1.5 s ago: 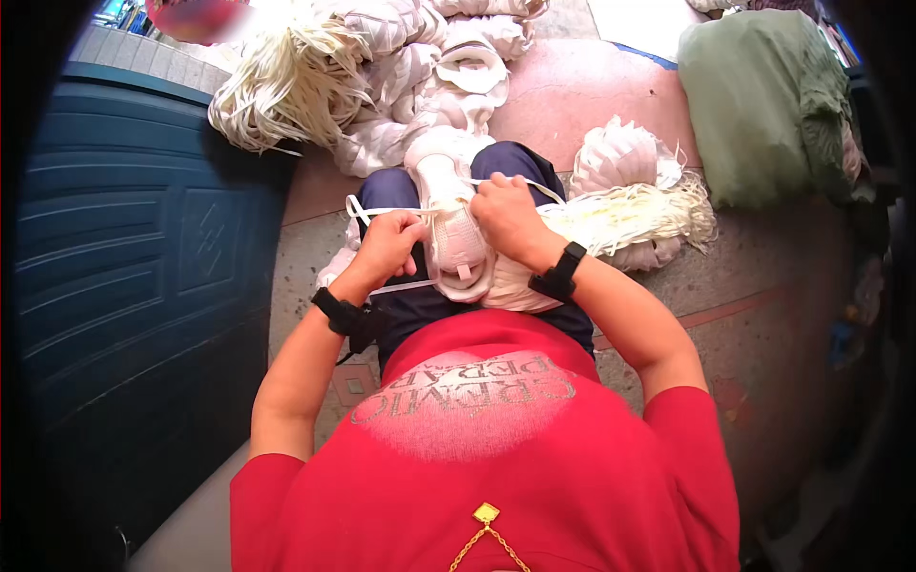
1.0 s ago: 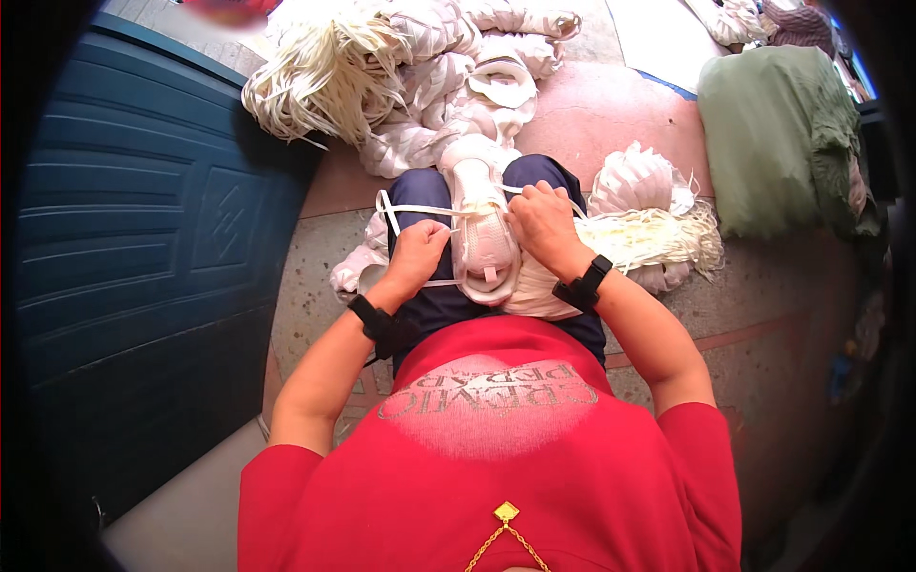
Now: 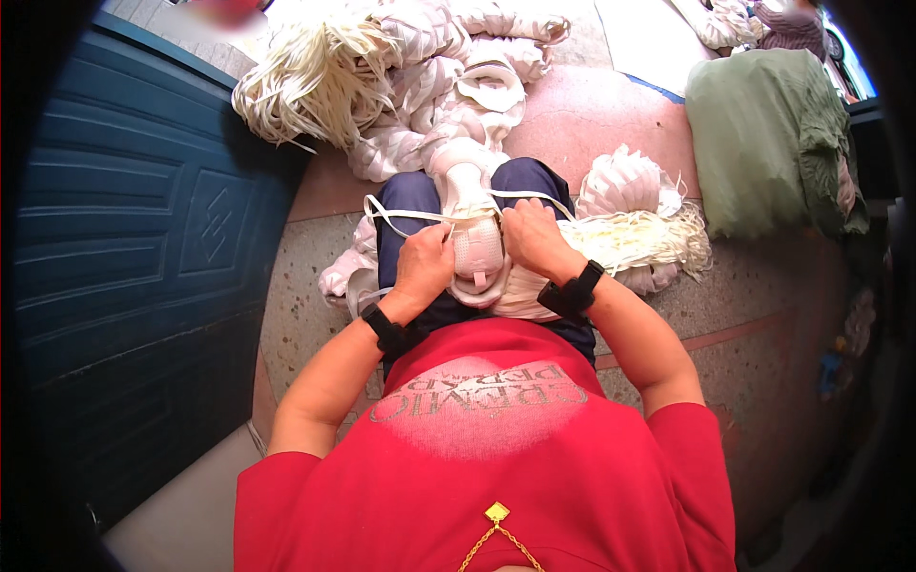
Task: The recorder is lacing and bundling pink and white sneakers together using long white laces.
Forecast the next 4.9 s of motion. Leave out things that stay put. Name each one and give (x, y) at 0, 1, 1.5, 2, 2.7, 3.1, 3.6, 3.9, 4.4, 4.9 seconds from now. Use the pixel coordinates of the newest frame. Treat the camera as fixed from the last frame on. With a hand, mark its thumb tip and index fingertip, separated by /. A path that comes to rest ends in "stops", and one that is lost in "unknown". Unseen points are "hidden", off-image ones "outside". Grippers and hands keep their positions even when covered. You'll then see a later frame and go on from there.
long white shoelace: (469, 214) (503, 224) (471, 218) (461, 217) (477, 228) (484, 220) (463, 223) (478, 219) stops
left hand: (454, 239)/(451, 231) (492, 188)/(498, 178) (449, 213)/(454, 185) (446, 212)/(444, 196) (464, 225)/(469, 227) (465, 225)/(465, 234) (213, 133)/(226, 129) (460, 226)/(459, 224) (456, 235)/(453, 235) (477, 237)/(471, 236)

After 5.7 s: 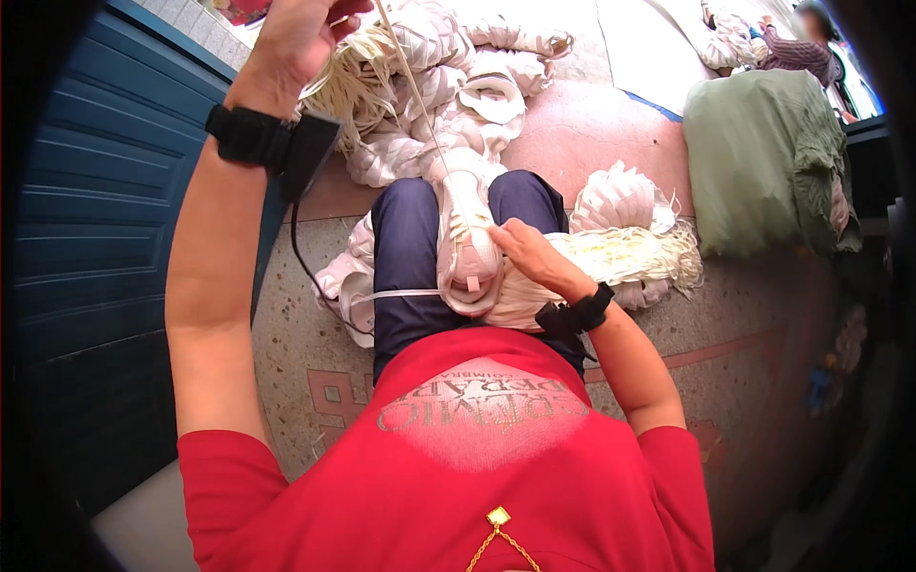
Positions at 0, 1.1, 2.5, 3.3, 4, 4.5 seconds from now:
long white shoelace: (464, 225) (478, 212) (462, 230) (449, 237) (469, 233) (456, 241)
left hand: outside (485, 223)/(476, 224) (455, 260)/(457, 243) (240, 179)/(250, 175) (242, 200)/(242, 199) (399, 233)/(400, 235)
right hand: (497, 235)/(503, 240) (492, 204)/(495, 206) (480, 241)/(475, 221) (471, 233)/(457, 209) (787, 158)/(781, 133) (490, 242)/(475, 228)

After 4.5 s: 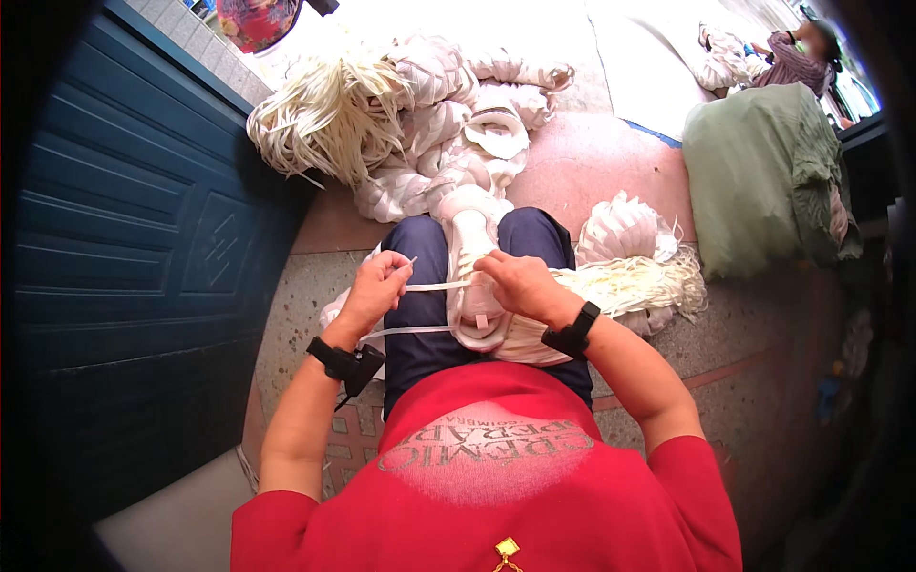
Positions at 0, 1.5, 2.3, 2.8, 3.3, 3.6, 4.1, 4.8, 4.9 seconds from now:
long white shoelace: (465, 279) (486, 263) (472, 281) (477, 279) stops
left hand: (410, 271)/(411, 273) (488, 280)/(487, 272) (145, 159)/(173, 149) (436, 306)/(434, 306) (449, 287)/(445, 292) (460, 285)/(455, 286) (457, 303)/(449, 294) stops
right hand: (499, 279)/(484, 266) (493, 263)/(483, 256) (498, 274)/(490, 258) (697, 207)/(691, 203) (592, 245)/(592, 250) (525, 295)/(522, 294) (523, 278)/(526, 281) (510, 280)/(511, 281) (510, 277)/(514, 277)

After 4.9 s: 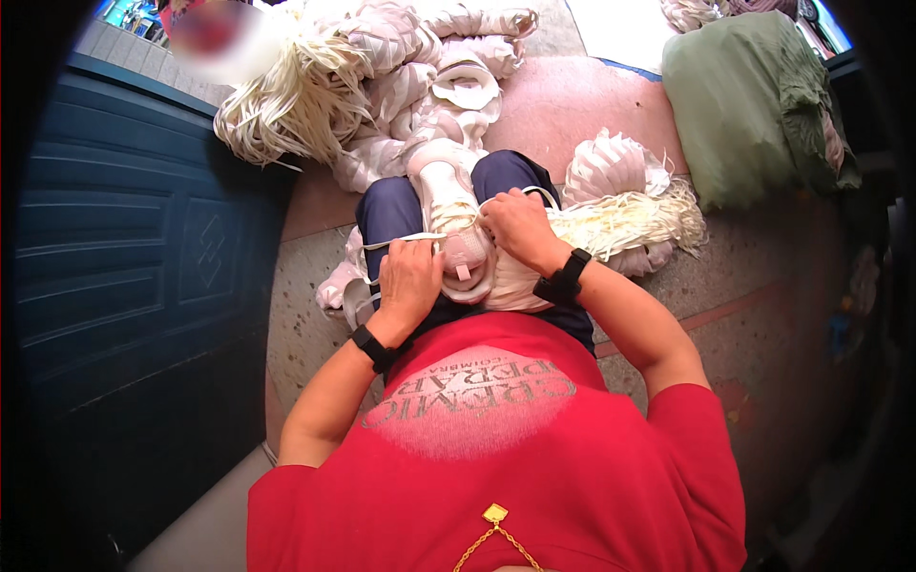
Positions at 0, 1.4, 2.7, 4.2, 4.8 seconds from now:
long white shoelace: (457, 225) (472, 194) (454, 224) (431, 229) (445, 219)
left hand: (439, 253)/(432, 248) (481, 183)/(473, 160) (422, 238)/(429, 226) (415, 239)/(409, 235) (376, 189)/(395, 198)
right hand: (489, 223)/(493, 223) (486, 238)/(487, 234) (472, 259)/(478, 263) (551, 82)/(514, 105) (619, 55)/(605, 58)

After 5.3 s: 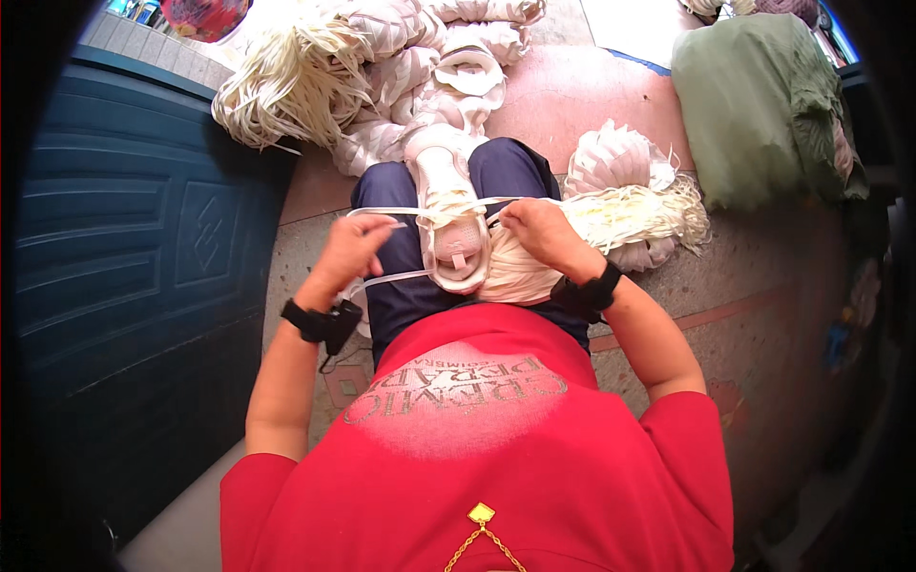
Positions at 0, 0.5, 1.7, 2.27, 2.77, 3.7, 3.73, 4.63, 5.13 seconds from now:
stack of pink and white sneaker uppers: (451, 222) (452, 222) (445, 222) (447, 216) (444, 217) (440, 216) (438, 215) (332, 230) (332, 230)
single pink and white sneaker upper: (337, 287) (337, 287) (337, 287) (337, 287) (337, 287) (337, 287) (337, 287) (371, 297) (324, 277)
left hand: (387, 226)/(394, 227) (406, 247)/(410, 249) (427, 245)/(422, 245) (437, 245)/(432, 249) (434, 253)/(424, 254) (457, 225)/(453, 221) (459, 213)/(457, 210) (357, 290)/(350, 293) (289, 274)/(291, 281)
right hand: (506, 218)/(506, 219) (501, 226)/(499, 225) (492, 218)/(488, 218) (491, 223)/(490, 222) (486, 235)/(483, 229) (468, 211)/(467, 208) (464, 202)/(465, 201) (535, 212)/(534, 203) (459, 213)/(452, 203)

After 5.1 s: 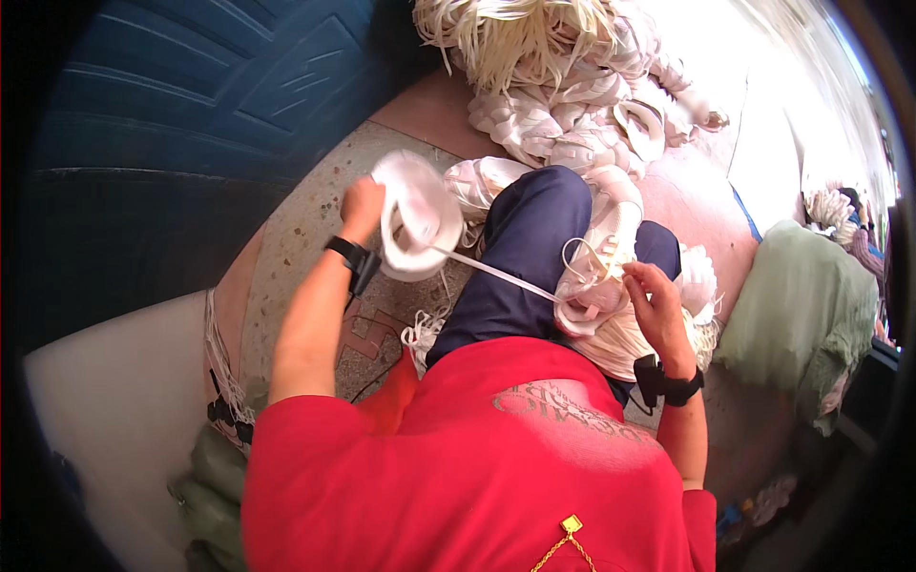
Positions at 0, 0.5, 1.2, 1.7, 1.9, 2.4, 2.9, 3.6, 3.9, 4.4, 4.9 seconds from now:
stack of pink and white sneaker uppers: (601, 262) (601, 262) (632, 284) (638, 298) (640, 296) (634, 274) (616, 261) (615, 225) (619, 221) (640, 200) (699, 109)
single pink and white sneaker upper: (417, 214) (544, 192) (647, 332) (644, 317) (640, 312) (627, 284) (600, 278) (593, 246) (592, 234) (611, 192) (678, 74)
left hand: (381, 186)/(375, 193) (501, 117)/(505, 136) (543, 259)/(531, 259) (562, 349)/(589, 325) (568, 327)/(585, 317) (558, 319)/(575, 303) (526, 311)/(548, 297) (546, 299)/(556, 258) (536, 286)/(543, 244) (530, 247)/(538, 216) (530, 167)/(544, 131)
right hand: (630, 281)/(630, 268) (525, 215)/(524, 216) (650, 288)/(628, 269) (660, 267)/(645, 252) (659, 293)/(647, 279) (602, 291)/(584, 284) (595, 264)/(581, 253) (598, 248)/(592, 247) (605, 241)/(596, 240) (627, 214)/(622, 213) (727, 165)/(695, 137)

